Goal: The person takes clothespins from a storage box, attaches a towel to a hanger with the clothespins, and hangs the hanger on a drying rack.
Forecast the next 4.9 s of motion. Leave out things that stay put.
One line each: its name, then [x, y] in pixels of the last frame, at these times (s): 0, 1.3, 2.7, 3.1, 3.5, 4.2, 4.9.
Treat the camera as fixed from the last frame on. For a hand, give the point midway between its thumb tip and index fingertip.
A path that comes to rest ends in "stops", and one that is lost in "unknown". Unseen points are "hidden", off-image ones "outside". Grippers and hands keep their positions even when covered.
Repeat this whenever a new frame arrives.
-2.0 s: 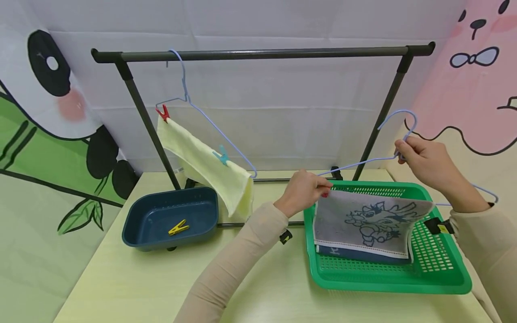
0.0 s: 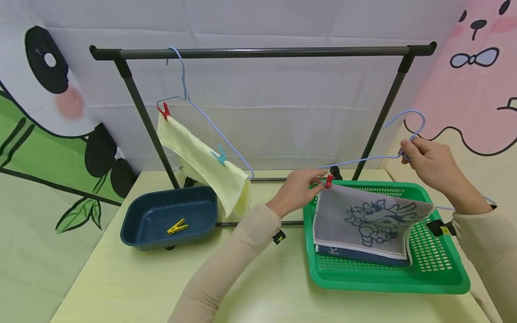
left hand: [318, 181] [262, 227] [186, 221] [182, 224] [183, 224] [184, 221] [183, 216]

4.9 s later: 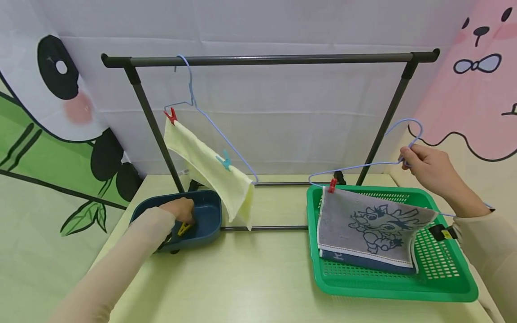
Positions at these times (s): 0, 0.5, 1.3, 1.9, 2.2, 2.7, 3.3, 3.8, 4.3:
yellow clothespin: [184, 228] [187, 225] [186, 220] [191, 210] [196, 198] [207, 203] [224, 212] [246, 219] [275, 219]
left hand: [187, 220] [189, 217] [190, 213] [191, 203] [194, 198] [205, 198] [222, 207] [244, 216] [273, 217]
right hand: [393, 156] [391, 157] [386, 163] [385, 163] [385, 162] [384, 163] [387, 167] [386, 167] [394, 162]

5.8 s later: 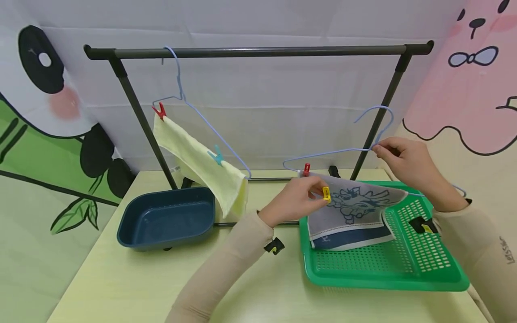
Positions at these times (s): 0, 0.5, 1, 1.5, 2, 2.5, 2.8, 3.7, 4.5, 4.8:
yellow clothespin: [326, 194] [342, 190] [351, 186] [364, 185] [375, 188] [383, 191] [385, 192] [390, 196] stops
left hand: [321, 199] [337, 192] [344, 186] [358, 184] [369, 189] [377, 190] [379, 191] [386, 195] [382, 193] [367, 186]

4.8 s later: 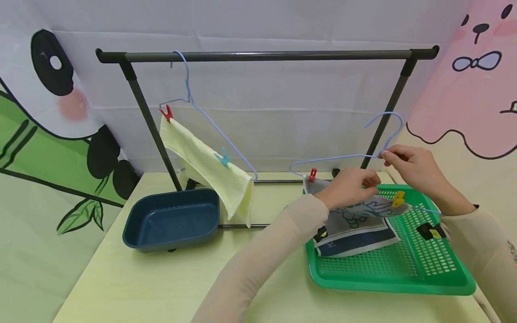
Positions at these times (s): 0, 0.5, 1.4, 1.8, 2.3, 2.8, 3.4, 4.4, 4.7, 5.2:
light blue wire hanger: [382, 157] [379, 157] [384, 159] [390, 151] [397, 132] [394, 112] [366, 93] [338, 86] [333, 91] [326, 96]
gray towel with dragon print: [356, 217] [355, 217] [355, 221] [360, 218] [360, 203] [352, 190] [332, 178] [311, 173] [309, 176] [307, 177]
yellow clothespin: [398, 199] [396, 199] [401, 201] [408, 191] [414, 179] [409, 167] [385, 149] [357, 140] [353, 143] [347, 145]
left hand: [371, 189] [359, 173] [339, 162] [343, 155] [346, 135] [342, 116] [316, 100] [292, 93] [289, 97] [284, 102]
right hand: [372, 156] [371, 158] [374, 159] [385, 154] [412, 147] [418, 133] [392, 115] [362, 103] [357, 107] [349, 112]

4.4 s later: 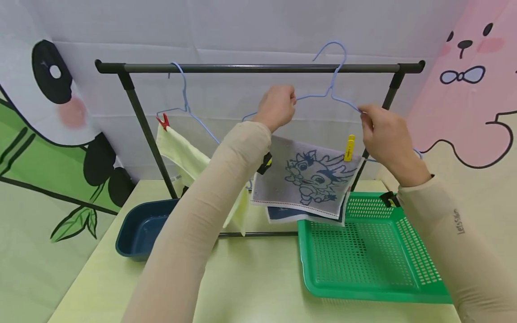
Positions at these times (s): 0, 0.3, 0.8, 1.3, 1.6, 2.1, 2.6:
light blue wire hanger: [330, 96] [325, 101] [318, 106] [308, 111] stops
yellow clothespin: [349, 148] [345, 151] [340, 153] [330, 154] stops
left hand: [286, 103] [283, 107] [278, 111] [267, 119] [266, 119] [269, 115] [252, 110]
right hand: [352, 113] [348, 116] [340, 121] [331, 126] [331, 126] [339, 134] [356, 151]

